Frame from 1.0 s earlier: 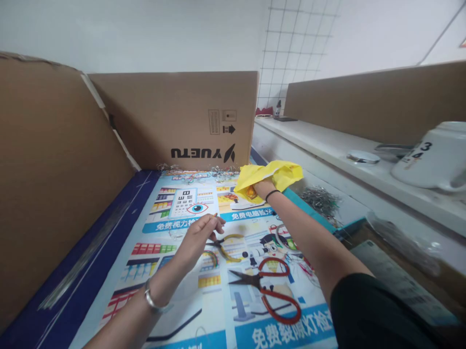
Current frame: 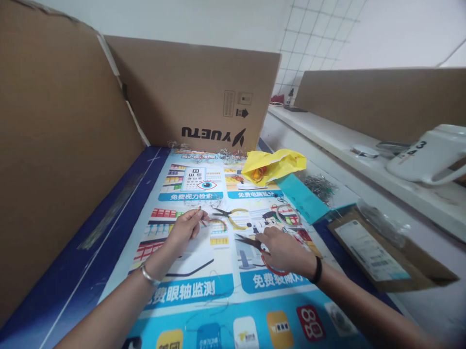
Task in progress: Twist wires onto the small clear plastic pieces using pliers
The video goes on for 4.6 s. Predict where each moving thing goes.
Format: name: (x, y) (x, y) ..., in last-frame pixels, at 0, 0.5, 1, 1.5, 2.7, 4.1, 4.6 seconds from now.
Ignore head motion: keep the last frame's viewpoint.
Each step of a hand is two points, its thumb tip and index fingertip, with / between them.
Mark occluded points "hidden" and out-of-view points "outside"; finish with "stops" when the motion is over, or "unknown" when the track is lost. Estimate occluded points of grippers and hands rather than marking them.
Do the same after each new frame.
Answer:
red-handled scissors: (262, 249) (261, 230) (243, 193) stops
bundle of short colored wires: (202, 214) (217, 224) (220, 227) (220, 238) stops
left hand: (203, 211)/(207, 216) (215, 225)/(220, 226) (218, 226)/(223, 223) (212, 237)/(215, 238) (212, 240)/(214, 236) (207, 237)/(213, 239) (210, 231)/(211, 236)
right hand: (266, 252)/(257, 240) (268, 236)/(260, 228) (251, 195)/(248, 193) (230, 231)/(233, 236) (235, 232)/(233, 234) (233, 233)/(231, 236) (237, 236)/(234, 239)

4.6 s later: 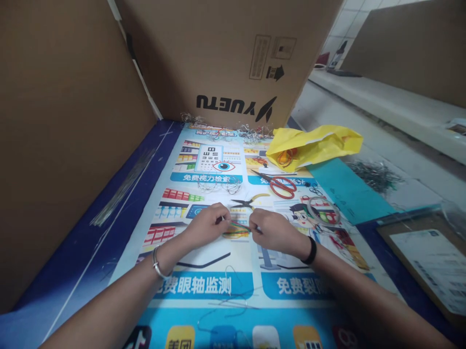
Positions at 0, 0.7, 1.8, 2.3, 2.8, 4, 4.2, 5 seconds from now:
thin red wire piece: hidden hidden (260, 179) (249, 159) (248, 165) (211, 167) (210, 167) (219, 162)
left hand: (227, 221)/(229, 227) (225, 225)/(228, 229) (224, 214)/(217, 218) (198, 152)/(199, 156) (211, 167)/(213, 169) (202, 165)/(207, 169) stops
right hand: (258, 229)/(255, 232) (244, 223)/(242, 227) (259, 181)/(262, 187) (247, 163)/(250, 167) (250, 168)/(252, 166) (227, 176)/(220, 180) (225, 177)/(222, 181) (233, 172)/(237, 173)

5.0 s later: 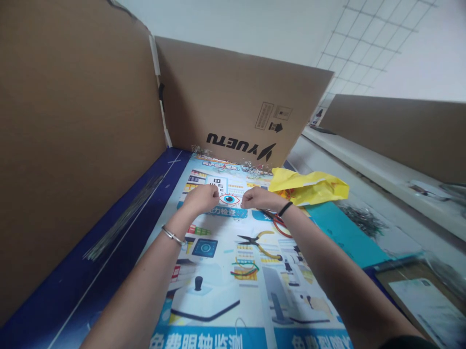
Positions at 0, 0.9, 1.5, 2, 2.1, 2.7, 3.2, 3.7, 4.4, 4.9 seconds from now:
thin red wire piece: (230, 197) (240, 196) (239, 201) (239, 203) (238, 203) (236, 208) (236, 202) (240, 207) stops
left hand: (215, 199)/(216, 201) (227, 200)/(230, 197) (236, 204)/(238, 199) (235, 206)/(238, 201) (234, 206)/(238, 201) (231, 208)/(236, 203) (228, 204)/(230, 199) (231, 206)/(233, 201) (235, 208)/(238, 204) (236, 208)/(241, 203)
right hand: (243, 207)/(245, 209) (251, 200)/(247, 204) (242, 205)/(237, 205) (241, 207)/(236, 208) (241, 209)/(235, 210) (240, 213)/(238, 220) (256, 216)/(248, 208) (252, 210)/(249, 216) (242, 210)/(240, 218) (243, 208)/(237, 209)

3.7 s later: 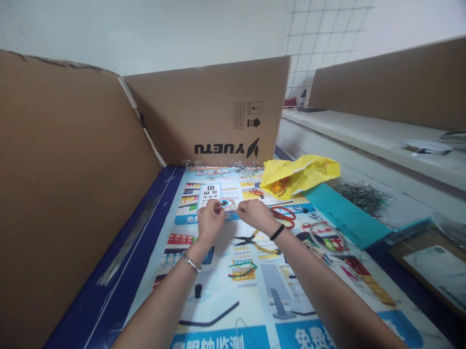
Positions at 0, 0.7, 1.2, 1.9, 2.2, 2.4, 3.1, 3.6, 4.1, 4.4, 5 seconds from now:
left hand: (220, 211)/(222, 206) (224, 212)/(226, 207) (225, 212)/(229, 206) (222, 209)/(228, 207) (224, 211)/(229, 208) (226, 212)/(231, 212) (226, 209)/(224, 216) (225, 204)/(224, 212) (228, 216)/(229, 217) (226, 213)/(225, 214) (229, 213)/(224, 212)
right hand: (241, 211)/(240, 216) (232, 213)/(232, 220) (231, 210)/(227, 212) (233, 208)/(234, 211) (233, 209)/(233, 211) (232, 209)/(232, 212) (233, 210)/(233, 210) (230, 211)/(232, 212) (230, 212)/(231, 214) (233, 206)/(230, 208) (232, 211)/(230, 214)

